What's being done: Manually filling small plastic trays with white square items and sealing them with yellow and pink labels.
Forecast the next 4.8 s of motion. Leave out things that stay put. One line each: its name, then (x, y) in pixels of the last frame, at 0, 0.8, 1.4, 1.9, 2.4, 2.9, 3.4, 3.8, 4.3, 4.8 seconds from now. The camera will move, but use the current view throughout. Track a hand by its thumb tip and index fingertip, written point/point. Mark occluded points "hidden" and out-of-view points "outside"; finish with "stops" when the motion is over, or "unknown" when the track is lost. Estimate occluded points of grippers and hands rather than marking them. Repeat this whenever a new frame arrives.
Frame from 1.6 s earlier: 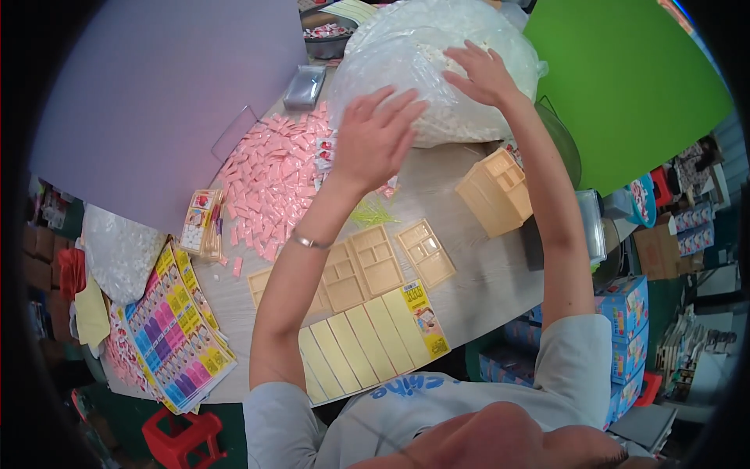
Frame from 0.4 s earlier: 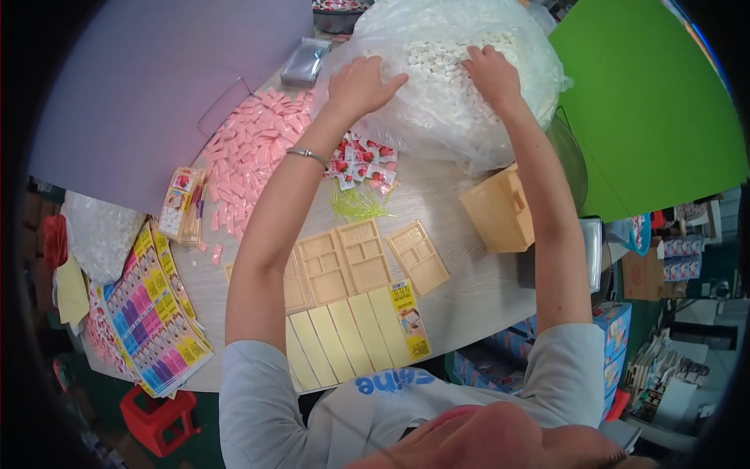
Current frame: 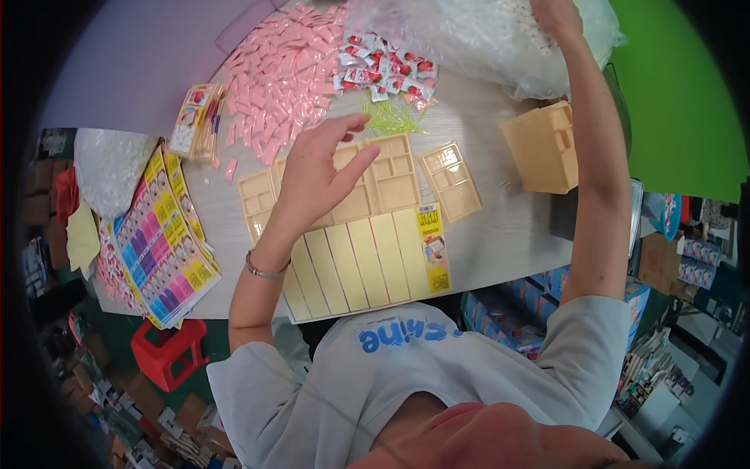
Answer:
beige compartment tray: (451, 182) (442, 196) (445, 179) (450, 169) stops
handful of white square pieces: hidden hidden (475, 194) (461, 192) (460, 192) (465, 200) (460, 197) (465, 193) (472, 194) (460, 194)
left hand: (378, 155)/(368, 122) (390, 252)/(381, 217) (445, 219)/(440, 181) (453, 210)/(452, 172) (458, 206)/(457, 173) (467, 216)/(465, 182) (460, 203)/(447, 168) (465, 214)/(456, 174) (474, 226)/(470, 182) (454, 210)/(452, 171)
right hand: outside (440, 206)/(447, 203) (484, 174)/(473, 179) (480, 164)/(472, 165) (499, 156)/(490, 156) (497, 162)/(485, 162) (472, 163)/(462, 167) (496, 171)/(492, 167) (487, 189)/(487, 184) (473, 184)/(473, 179)

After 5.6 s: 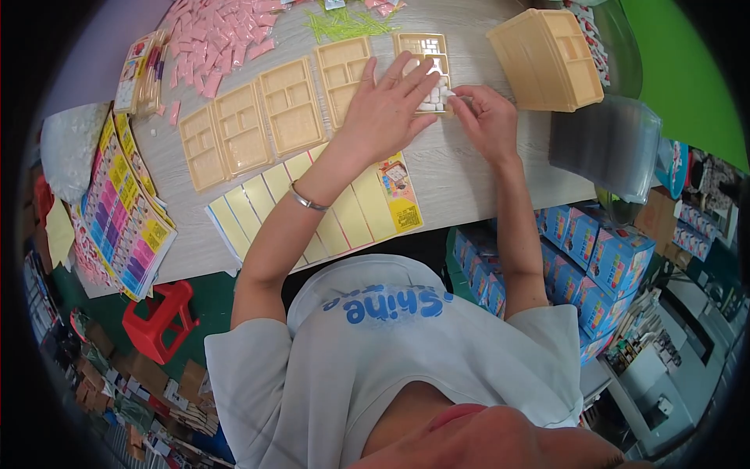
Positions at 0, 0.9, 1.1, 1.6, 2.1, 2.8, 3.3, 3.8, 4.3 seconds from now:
beige compartment tray: (423, 73) (419, 62) (407, 83) stops
beige compartment tray: (343, 77) (343, 77) (343, 77) (331, 97) (341, 93) (338, 94) (331, 95) (324, 99) (322, 87)
handful of white square pieces: (434, 97) (420, 104) stops
handful of white square pieces: hidden hidden hidden hidden (339, 87) (319, 119) (320, 120) (323, 127) (333, 116)
left hand: (429, 115)/(434, 75) (439, 141)/(443, 82) (376, 125)/(358, 56) (300, 138)/(286, 94) (329, 145)/(312, 101) (326, 145)/(307, 104) (310, 131)/(303, 117) (309, 132)/(305, 124) (320, 131)/(320, 120)

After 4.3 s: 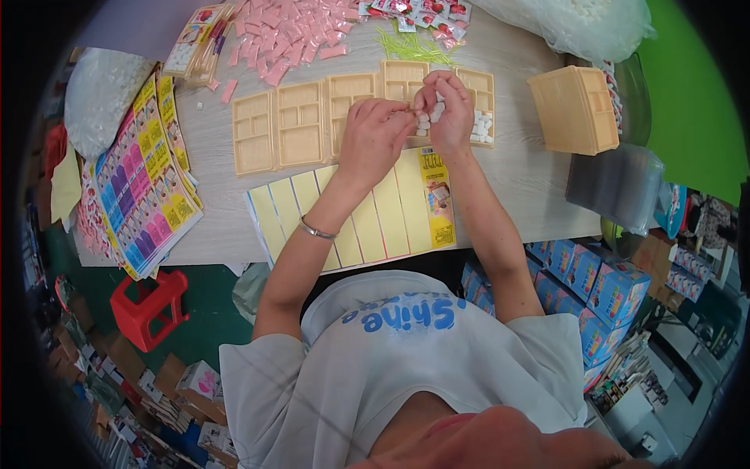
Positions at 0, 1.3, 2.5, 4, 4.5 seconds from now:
handful of white square pieces: (427, 118) (399, 130) (395, 126) (400, 124) (406, 129)
left hand: (409, 129)/(411, 120) (393, 131)/(388, 124) (378, 123)/(380, 115) (394, 154)/(363, 103) (416, 144)/(395, 96)
right hand: (440, 78)/(429, 81) (408, 124)/(410, 113) (398, 136)/(399, 127) (420, 127)/(429, 117) (418, 95)/(423, 86)

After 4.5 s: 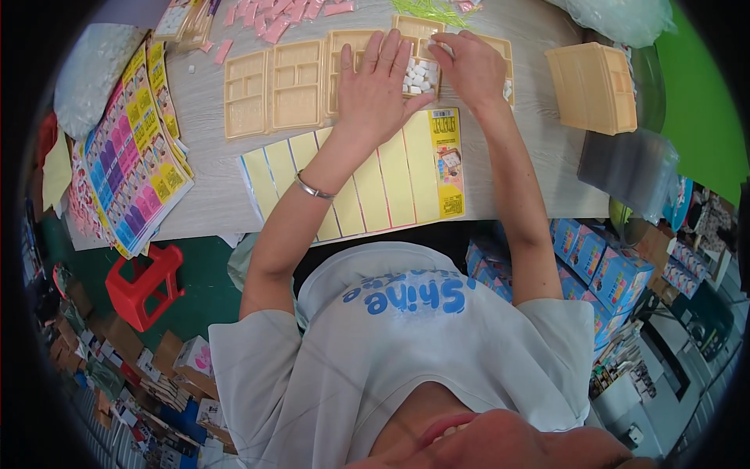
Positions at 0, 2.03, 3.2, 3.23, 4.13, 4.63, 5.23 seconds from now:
beige compartment tray: (417, 56) (391, 57) stops
beige compartment tray: (347, 61) (347, 61) (348, 86) (348, 87) (342, 81) (344, 78) (344, 66)
handful of white square pieces: hidden outside (355, 104) (355, 105) (351, 103) (357, 97) (356, 85)
left hand: (428, 97)/(406, 44) (332, 120)/(314, 54) (361, 118)/(340, 80) (359, 120)/(340, 84) (338, 116)/(338, 106) (345, 102)/(339, 95) (359, 106)/(352, 97)
right hand: (433, 45)/(437, 36) outside (389, 35)/(386, 40) (397, 32)/(394, 38) (359, 50)/(349, 56) (369, 113)/(378, 111) (376, 99)/(382, 93)

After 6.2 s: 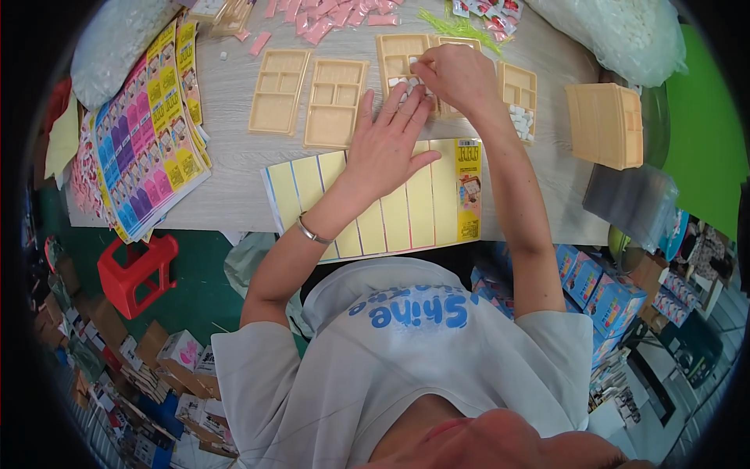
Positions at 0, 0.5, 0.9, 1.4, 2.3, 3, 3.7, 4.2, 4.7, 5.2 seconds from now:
beige compartment tray: (403, 73) (402, 66) (406, 66) (411, 55) (413, 70) stops
beige compartment tray: (335, 103) (335, 103) (335, 103) (335, 103) (335, 103) (352, 93) (336, 108) (334, 120) (339, 109) (350, 109)
beige compartment tray: (279, 91) (279, 91) (279, 91) (279, 91) (284, 68) (283, 92) stops
handful of white square pieces: (403, 89) (401, 80) (418, 86) stops
handful of white square pieces: hidden hidden hidden hidden hidden (516, 31) (333, 122) (325, 146) (339, 137) (353, 134)
left hand: (436, 154)/(428, 98) (444, 145)/(431, 90) (406, 97)/(405, 57) (438, 101)/(441, 56) (302, 98)/(303, 41) (348, 146)/(325, 74) (342, 153)/(312, 92) (333, 164)/(309, 115) (333, 149)/(331, 144) (357, 143)/(344, 130)
right hand: (418, 65)/(427, 65) (418, 58)/(425, 61) (432, 100)/(435, 94) (501, 78)/(501, 64) outside outside (322, 90)/(321, 85) (363, 89)/(354, 81) (338, 107)/(334, 91) (380, 128)/(375, 113)

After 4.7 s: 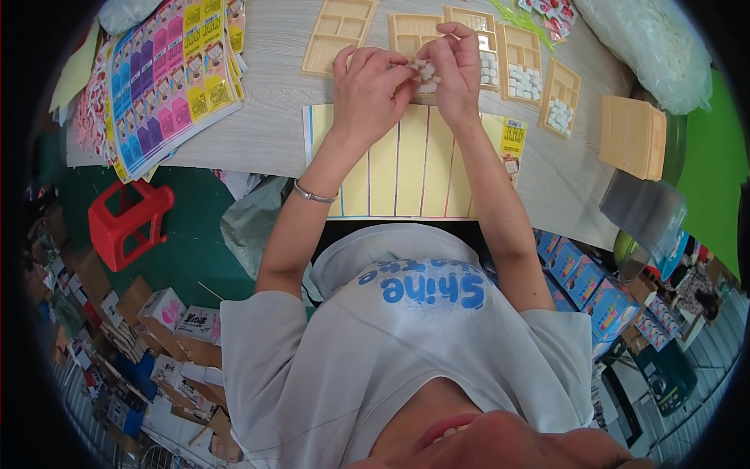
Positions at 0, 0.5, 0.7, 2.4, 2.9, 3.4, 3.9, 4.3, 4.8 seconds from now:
beige compartment tray: (337, 34) (337, 34) (337, 34) (337, 34) (337, 34) (337, 34) (337, 34) (341, 39) (358, 43)
handful of white square pieces: (423, 73) (435, 74) (435, 72) (436, 57) (425, 67) (430, 66) (441, 62) (428, 66) (428, 66)
left hand: (414, 83)/(413, 78) (440, 83)/(432, 66) (431, 85)/(430, 76) (419, 64)/(416, 58) (416, 64)/(415, 58) (409, 63)/(417, 54) (447, 97)/(435, 36) (362, 48)/(361, 3) (370, 69)/(364, 11)
right hand: (437, 41)/(435, 27) (464, 75)/(462, 61) (460, 76)/(452, 57) unknown

